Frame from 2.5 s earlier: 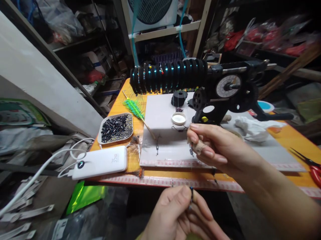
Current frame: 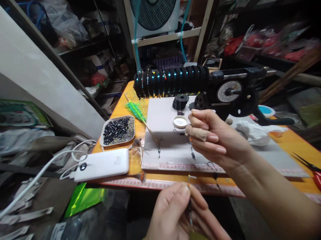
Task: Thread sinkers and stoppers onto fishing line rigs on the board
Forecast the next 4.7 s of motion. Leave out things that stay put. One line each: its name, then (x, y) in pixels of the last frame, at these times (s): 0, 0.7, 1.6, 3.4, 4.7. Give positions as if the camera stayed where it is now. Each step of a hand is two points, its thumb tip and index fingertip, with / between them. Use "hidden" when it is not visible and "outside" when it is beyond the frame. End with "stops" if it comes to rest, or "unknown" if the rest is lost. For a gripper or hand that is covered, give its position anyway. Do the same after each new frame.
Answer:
fishing line rig with swivel and stoppers: (190, 203) (191, 166) (193, 184) (168, 158) (170, 177)
left hand: (179, 183)/(201, 206) (194, 171)/(179, 145) (190, 164)/(198, 179) (162, 168)/(175, 162) (175, 56)/(171, 65)
right hand: (190, 111)/(210, 129) (190, 114)/(181, 130) (189, 109)/(204, 127) (194, 117)/(187, 118) (181, 115)/(181, 122)

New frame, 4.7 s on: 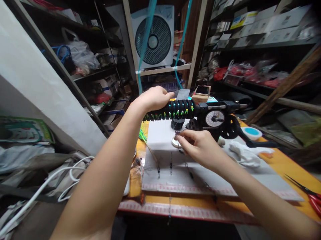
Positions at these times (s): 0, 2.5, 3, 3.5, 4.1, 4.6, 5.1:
fishing line rig with black sinker sleeve: (215, 198) hidden hidden (186, 195) (189, 202) stops
left hand: (171, 91)/(168, 97) (132, 154)/(131, 157) (137, 157)/(137, 152) (178, 235)/(174, 227) outside/(181, 233) outside/(183, 234) outside/(183, 235)

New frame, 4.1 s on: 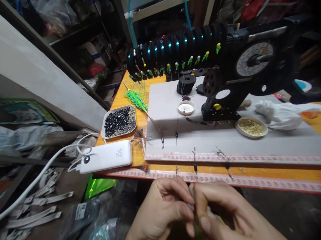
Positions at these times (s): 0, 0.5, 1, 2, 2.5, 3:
fishing line rig with black sinker sleeve: (196, 168) (198, 171) (197, 170) hidden hidden (193, 161)
right hand: (192, 222)/(206, 237) (193, 225)/(211, 236) (192, 207)/(203, 226) (248, 143)/(239, 135) (248, 125)/(247, 126) (251, 162)/(253, 171)

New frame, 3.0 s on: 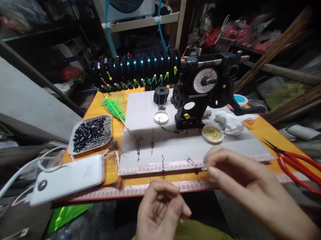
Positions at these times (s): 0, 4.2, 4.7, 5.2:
fishing line rig with black sinker sleeve: (164, 173) (167, 176) (172, 182) (175, 182)
small brass swivel: (204, 169) hidden (190, 230) (190, 228)
left hand: (179, 198)/(177, 195) (183, 225)/(187, 225) outside/(184, 223) outside/(191, 226)

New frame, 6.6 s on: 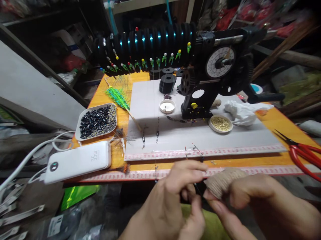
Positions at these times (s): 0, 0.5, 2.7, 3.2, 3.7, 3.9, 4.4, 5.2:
fishing line rig with black sinker sleeve: (190, 167) (175, 169) (171, 162) (166, 160) (175, 166) (174, 164) (177, 166) (172, 160)
small brass swivel: hidden hidden (186, 177) (179, 172) (188, 177) (186, 177) (185, 177) (183, 176)
left hand: (192, 196)/(197, 174) (194, 192)/(200, 184) (183, 182)/(186, 183) (172, 174)/(177, 179) (185, 180)/(188, 182) (183, 182)/(186, 184) (185, 182)/(183, 186) (179, 185)/(182, 187)

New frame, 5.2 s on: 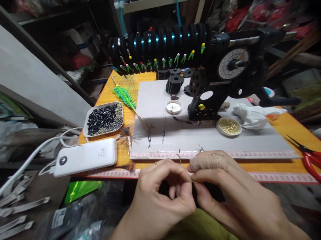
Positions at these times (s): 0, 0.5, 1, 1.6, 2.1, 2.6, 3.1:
fishing line rig with black sinker sleeve: (180, 161) (179, 162) (178, 162) (173, 164) (175, 163) (177, 163) (171, 158)
small brass swivel: (191, 177) (191, 180) (191, 180) (193, 178) (190, 181) (193, 185) (191, 181)
left hand: (186, 186)/(190, 188) (189, 185)/(188, 186) (185, 186)/(187, 180) (184, 181)/(191, 186) (184, 182)/(188, 186) (189, 182)/(188, 187) (193, 183)/(188, 186)
right hand: (198, 181)/(195, 184) (201, 183)/(195, 181) (203, 182)/(201, 185) (202, 182)/(199, 183) (199, 185)/(196, 188) (197, 184)/(199, 191) (205, 189)/(192, 182)

